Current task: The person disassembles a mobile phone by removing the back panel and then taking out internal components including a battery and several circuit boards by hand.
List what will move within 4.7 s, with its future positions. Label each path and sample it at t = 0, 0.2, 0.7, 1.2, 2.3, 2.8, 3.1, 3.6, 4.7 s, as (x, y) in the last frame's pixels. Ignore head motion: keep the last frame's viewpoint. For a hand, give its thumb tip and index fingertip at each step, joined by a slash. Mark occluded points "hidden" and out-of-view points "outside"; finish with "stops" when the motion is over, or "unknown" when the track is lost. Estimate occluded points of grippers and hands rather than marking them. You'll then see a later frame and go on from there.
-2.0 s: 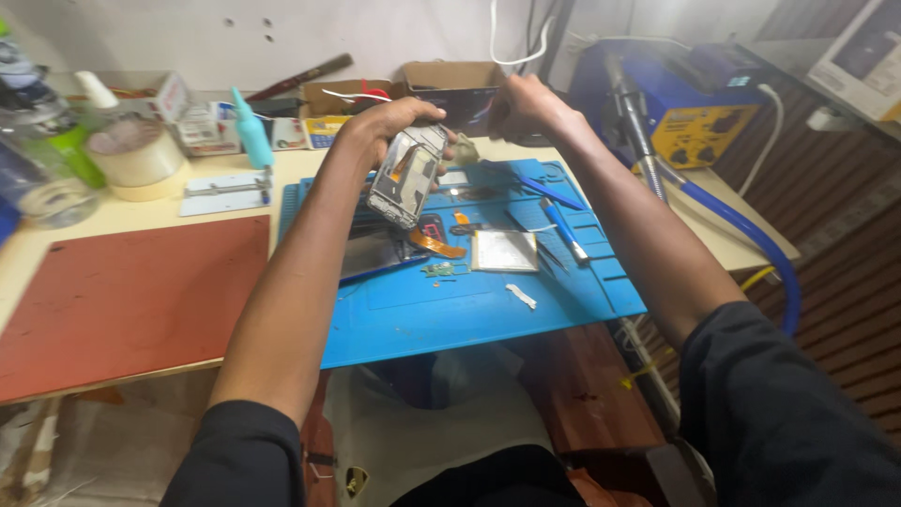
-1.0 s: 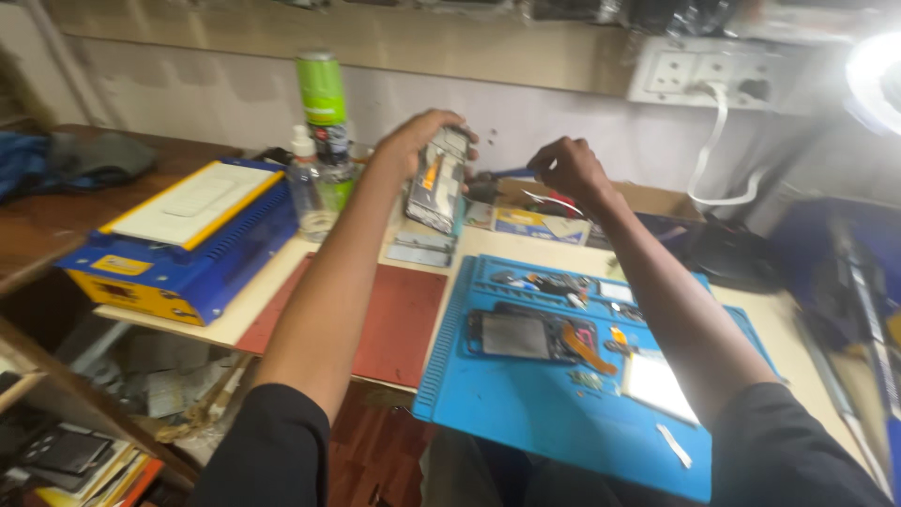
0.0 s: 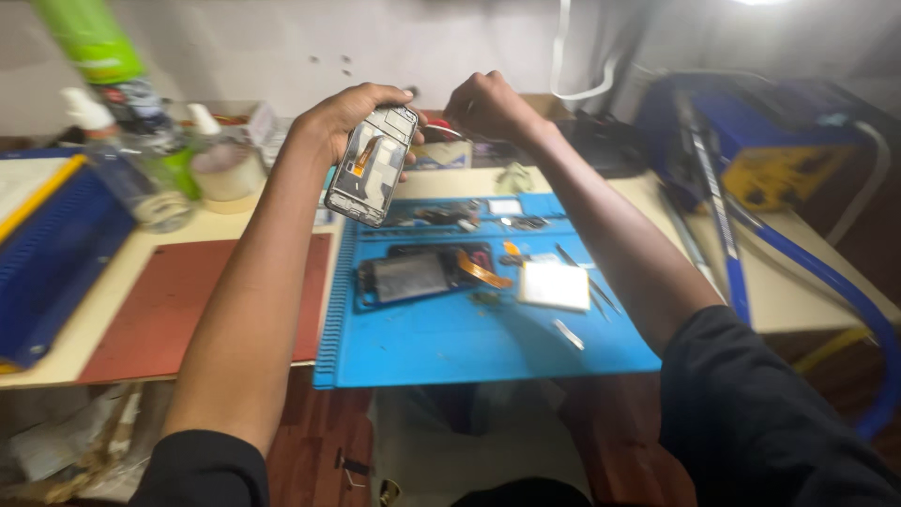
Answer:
phone display chassis with orange ribbon: (372, 163) (445, 191) (498, 224) (467, 229) (358, 182) (238, 152) (251, 160) (262, 166) (436, 229)
blue and silver screwdriver: (608, 275) (608, 275) (605, 272) (569, 229) (487, 116) (368, 92) (348, 115) (353, 120) (353, 120)
metal tweezers: (588, 280) (588, 280) (588, 280) (588, 280) (471, 112) (341, 87) (323, 79) (294, 67) (508, 148)
left hand: (408, 97)/(419, 121) (496, 133)/(502, 159) (556, 180)/(550, 202) (523, 183)/(522, 207) (404, 120)/(413, 148) (268, 79)/(289, 108) (277, 90)/(297, 118) (289, 99)/(307, 125) (461, 173)/(477, 191)
right hand: (456, 117)/(447, 111) (541, 178)/(533, 170) (598, 254)/(598, 243) (556, 235)/(568, 243) (475, 119)/(459, 114) (365, 104)/(348, 90) (339, 116)/(327, 108) (301, 74)/(312, 67) (487, 192)/(485, 188)

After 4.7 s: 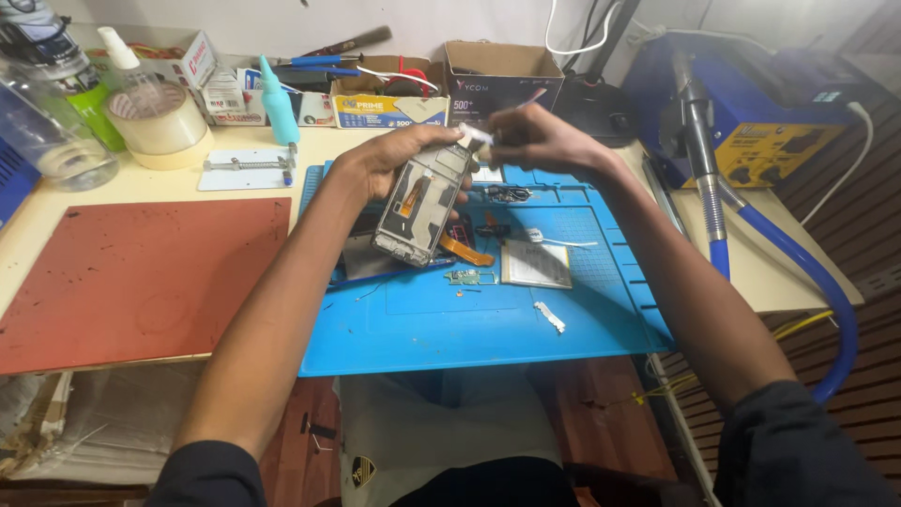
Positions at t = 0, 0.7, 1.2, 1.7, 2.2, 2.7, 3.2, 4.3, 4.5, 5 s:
phone display chassis with orange ribbon: (425, 199) (418, 208) (410, 210) (395, 198) (365, 186) (361, 181) (358, 180) (346, 167) stops
metal tweezers: (518, 110) (529, 124) (535, 132) hidden hidden hidden hidden hidden hidden hidden
silver phone battery: (535, 263) (539, 261) (547, 189) (539, 217) (533, 240) stops
orange flex cable: (465, 251) (465, 251) (465, 251) (465, 251) (457, 243) (513, 228) stops
blue phone midframe with silver panel: (373, 259) (373, 259) (373, 259) (373, 259) (373, 259) (373, 259) (390, 239) (431, 182) stops
left hand: (456, 135)/(472, 155) (441, 131)/(468, 171) (438, 132)/(465, 172) (413, 117)/(437, 151) (391, 120)/(408, 124) (382, 121)/(400, 125) (377, 119)/(397, 123) (359, 102)/(376, 101) (364, 107)/(384, 108) (369, 109)/(389, 112)
right hand: (485, 159)/(482, 153) (524, 267)/(503, 221) (547, 157)/(537, 141) (511, 208)/(500, 205) (449, 240)/(442, 209) (498, 216)/(480, 195) (451, 273)/(412, 203) (494, 207)/(472, 155) (494, 209)/(472, 152) (490, 215)/(467, 164)

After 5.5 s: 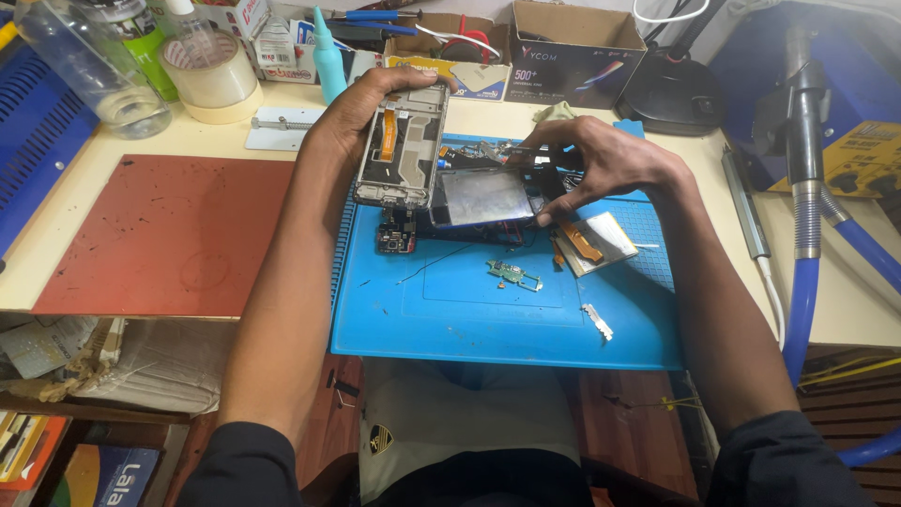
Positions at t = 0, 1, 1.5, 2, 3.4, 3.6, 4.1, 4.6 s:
phone display chassis with orange ribbon: (403, 144) (401, 145) (400, 147) (401, 145) (434, 146) (445, 137) (457, 104) (456, 106)
metal tweezers: hidden hidden hidden (549, 106) (500, 232) (501, 237) (439, 200) (453, 202)
blue phone midframe with silver panel: (493, 196) (485, 218) (478, 237) (500, 180) (584, 257) stops
left hand: (430, 78)/(450, 85) (428, 79)/(448, 85) (428, 79)/(450, 87) (426, 78)/(448, 85) (418, 94)/(438, 93) (415, 83)/(430, 80) (420, 82)/(423, 69) (418, 83)/(415, 70)
right hand: (546, 228)/(518, 166) (534, 241)/(501, 166) (530, 197)/(509, 181) (544, 140)/(535, 135) (524, 283)/(520, 264) (527, 286)/(520, 266) (431, 238)/(430, 210) (403, 249)/(386, 191)

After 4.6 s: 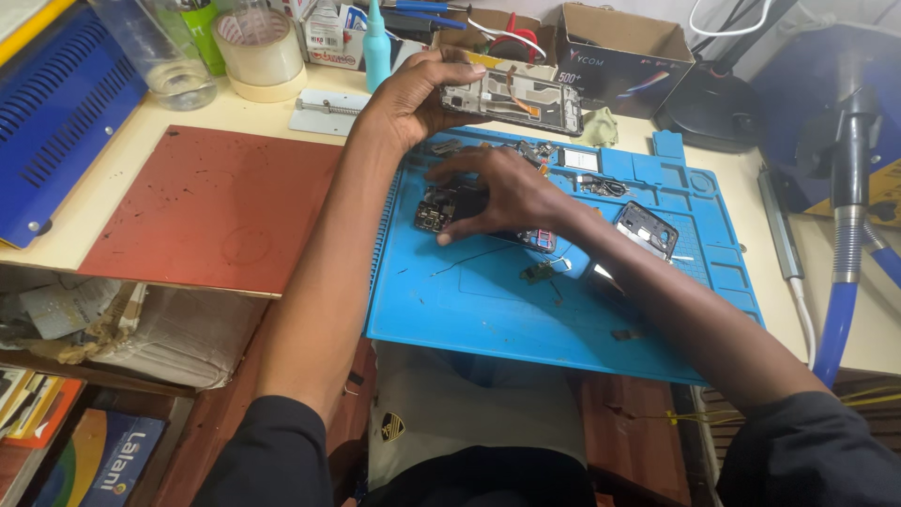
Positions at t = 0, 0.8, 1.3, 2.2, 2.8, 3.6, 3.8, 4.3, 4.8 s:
phone display chassis with orange ribbon: (512, 99) (493, 63) (522, 73) (470, 127) (437, 123) (446, 123) stops
metal tweezers: (503, 195) (525, 201) (568, 130) (548, 127) (536, 125) (518, 132) (518, 132) (520, 131) (510, 146)
black phone motherboard: (435, 211) (534, 234) (514, 260) stops
left hand: (479, 72)/(475, 59) (445, 37)/(443, 30) (476, 70)/(485, 39) (468, 123)/(491, 110) (433, 113)/(468, 94) (445, 113)/(475, 91) (445, 112)/(475, 92) (447, 114)/(474, 95) (450, 118)/(475, 96)
right hand: (448, 239)/(434, 179) (555, 256)/(509, 205) (560, 179)/(549, 161) (502, 155)/(516, 123) (543, 131)/(542, 117) (531, 141)/(515, 132) (536, 141)/(516, 133) (537, 140)/(518, 136) (534, 151)/(513, 152)

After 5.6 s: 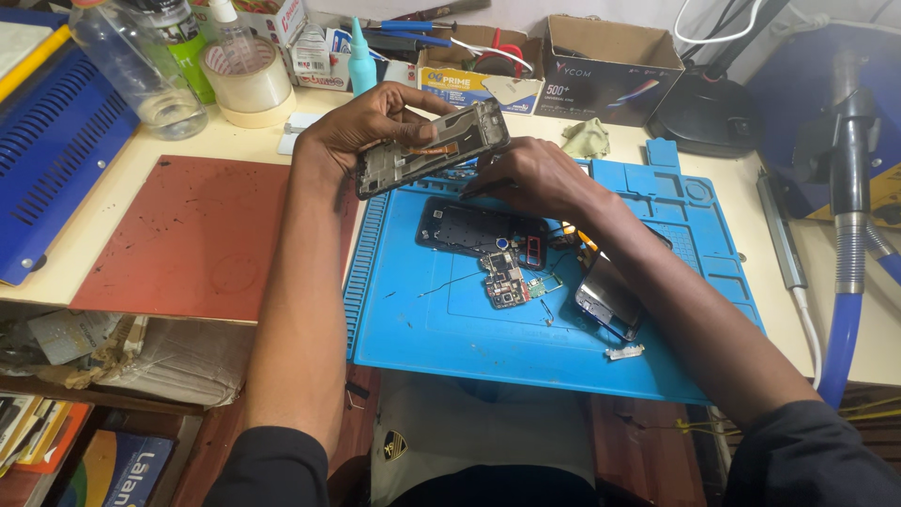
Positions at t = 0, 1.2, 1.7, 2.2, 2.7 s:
phone display chassis with orange ribbon: (432, 146) (431, 143) (426, 130) (430, 131) (462, 150)
metal tweezers: (476, 192) hidden hidden hidden (538, 200)
left hand: (431, 135)/(456, 114) (427, 131)/(451, 108) (421, 111)/(440, 89) (425, 110)/(444, 89) (464, 128)/(488, 112)
right hand: (484, 194)/(468, 192) (493, 171)/(485, 157) (487, 160)/(456, 150) (486, 162)/(471, 142) (565, 255)/(555, 233)

